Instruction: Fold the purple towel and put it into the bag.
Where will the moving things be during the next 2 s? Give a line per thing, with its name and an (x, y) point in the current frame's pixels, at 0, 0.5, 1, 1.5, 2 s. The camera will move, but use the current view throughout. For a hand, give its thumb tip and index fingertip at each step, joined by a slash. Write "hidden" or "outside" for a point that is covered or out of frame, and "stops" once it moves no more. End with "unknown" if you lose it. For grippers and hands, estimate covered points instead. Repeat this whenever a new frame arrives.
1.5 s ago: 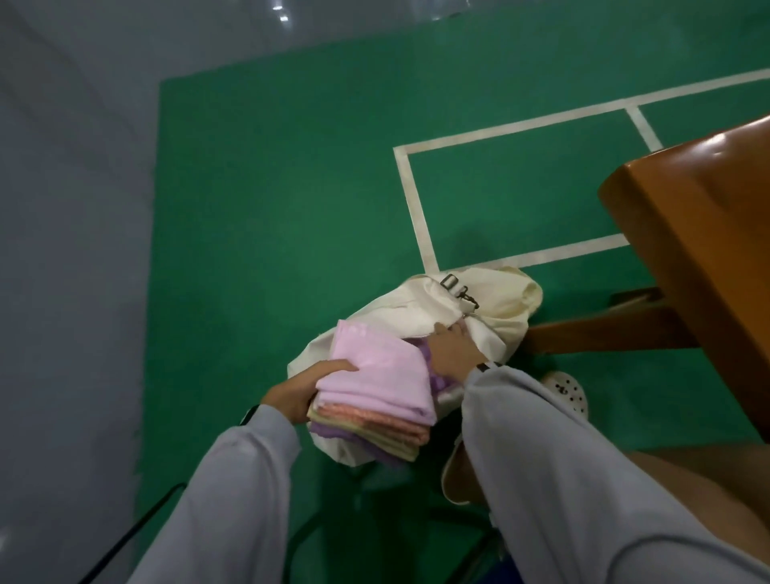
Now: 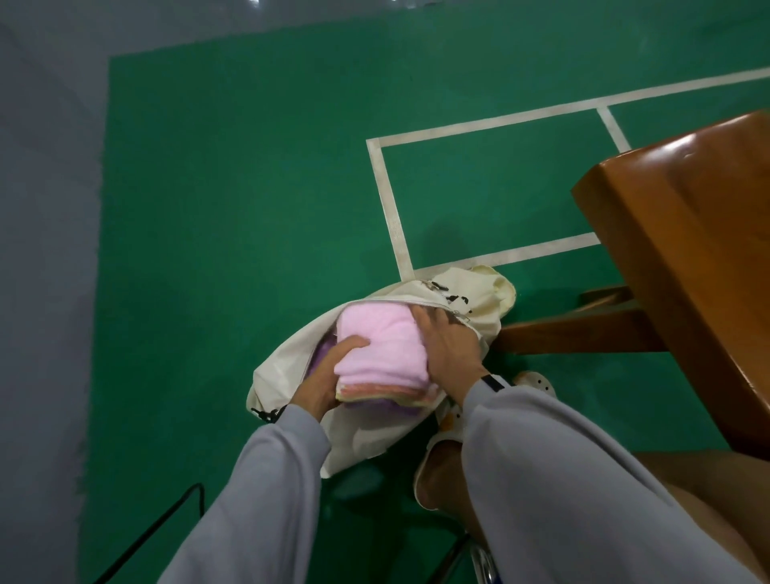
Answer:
stack of folded pastel towels: (383, 354) (381, 359) (380, 364) (379, 369) (388, 374)

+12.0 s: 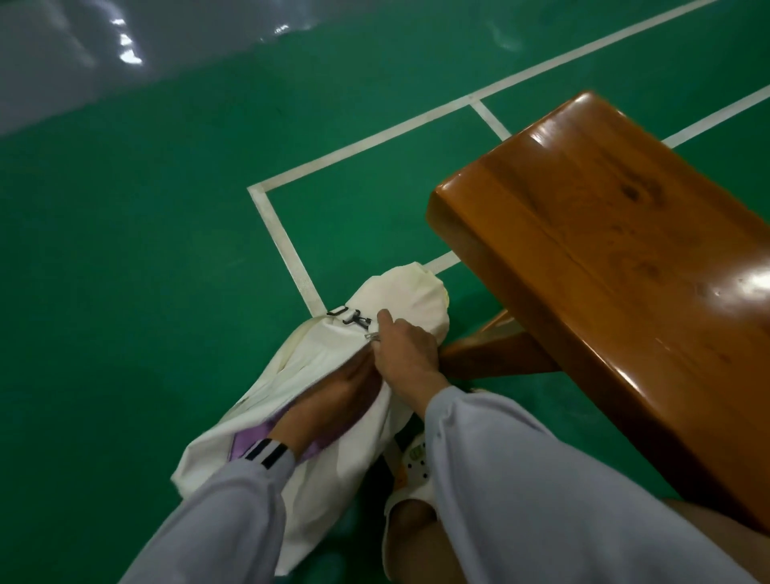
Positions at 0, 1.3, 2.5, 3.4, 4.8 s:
white duffel bag: (325, 403) (334, 418) (309, 442) (298, 454) (342, 401)
left hand: (362, 384)/(364, 362) (363, 358)/(371, 371) (291, 426)/(305, 429) (157, 583)/outside (308, 360)/(303, 350)
right hand: (375, 336)/(379, 322) (386, 344)/(364, 335) (327, 411)/(319, 411) (327, 367)/(326, 369) (377, 352)/(405, 330)

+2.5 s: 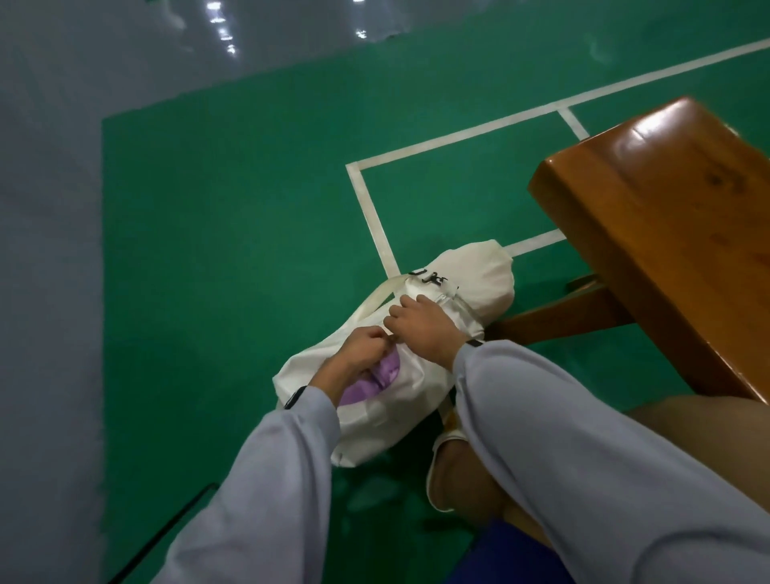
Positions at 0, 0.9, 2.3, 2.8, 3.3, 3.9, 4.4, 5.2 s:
white duffel bag: (395, 361) (386, 367) (419, 341) (435, 340) (409, 349) (414, 331) (415, 337) (396, 364)
left hand: (381, 347)/(394, 350) (271, 439)/(278, 446) (397, 302)/(392, 295) (503, 270)/(493, 244) (452, 311)/(436, 292) (482, 304)/(470, 269) (471, 280)/(459, 284) (433, 310)/(424, 310)
right hand: (412, 340)/(406, 338) (419, 303)/(415, 307) (455, 304)/(479, 293) (422, 308)/(426, 298) (415, 337)/(419, 335) (464, 278)/(490, 272) (456, 296)/(454, 301) (447, 332)/(449, 332)

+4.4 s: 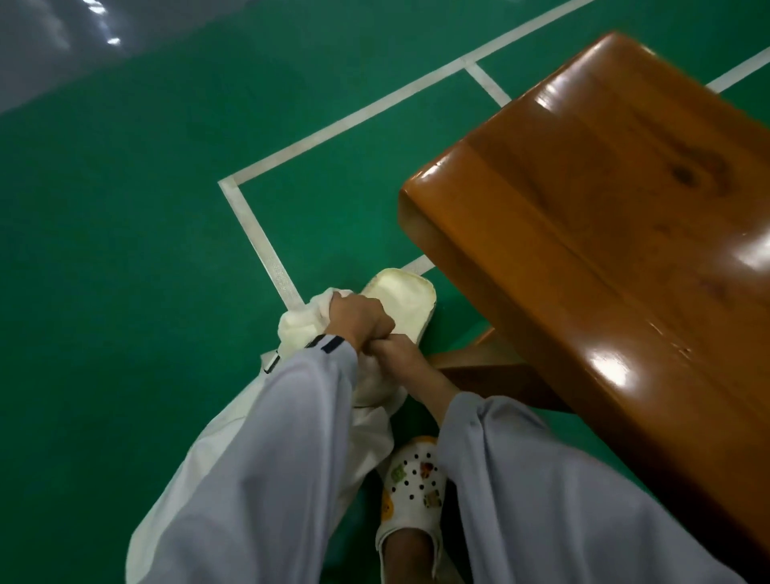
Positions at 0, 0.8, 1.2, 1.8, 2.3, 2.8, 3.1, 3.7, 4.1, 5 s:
white duffel bag: (325, 415) (311, 451) (307, 459) (279, 502) (273, 507) (243, 523) (233, 530) (232, 529) (232, 524) (260, 496)
left hand: (384, 319)/(373, 322) (345, 368)/(337, 365) (353, 363)/(344, 361) (292, 359)/(305, 347) (285, 369)/(300, 357) (341, 443)/(295, 370) (367, 439)/(340, 407) (357, 424)/(339, 386) (325, 360)/(322, 388) (255, 373)/(254, 382)
right hand: (367, 349)/(370, 349) (371, 386)/(377, 378) (362, 359)/(356, 366) (340, 399)/(334, 397) (287, 402)/(302, 379) (307, 380)/(338, 402) (341, 397)/(354, 411) (342, 406)/(348, 402) (324, 420)/(326, 412) (363, 412)/(361, 418)

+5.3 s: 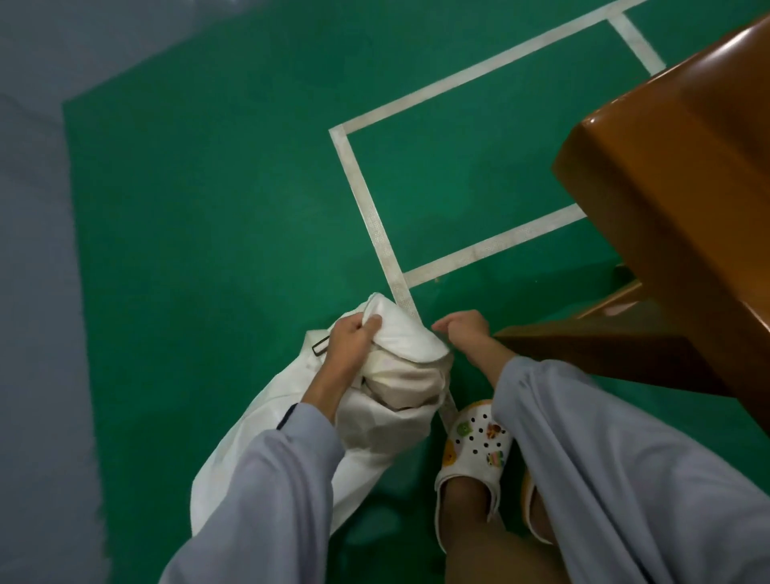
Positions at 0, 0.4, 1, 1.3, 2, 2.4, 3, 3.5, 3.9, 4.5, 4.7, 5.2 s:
white duffel bag: (331, 421) (323, 447) (326, 448) (327, 445) (331, 439) (334, 442) (343, 438) (350, 442) (368, 441) (380, 443) stops
left hand: (378, 316)/(375, 337) (412, 352)/(409, 370) (427, 358)/(417, 379) (428, 359)/(418, 379) (428, 354)/(424, 368) (428, 362)/(416, 382) (439, 357)/(427, 370) (437, 349)/(431, 364) (393, 326)/(404, 322) (403, 332)/(409, 333) (405, 330)/(410, 330) (404, 326)/(402, 332)
right hand: (448, 332)/(431, 331) (392, 313)/(389, 323) (409, 319)/(410, 327) (407, 316)/(409, 320) (407, 314)/(404, 314) (403, 322)/(409, 314) (417, 314)/(418, 318) (414, 312)/(412, 317) (411, 313)/(414, 319) (425, 319)/(420, 325) (418, 318)/(420, 321) (415, 314)/(415, 320)

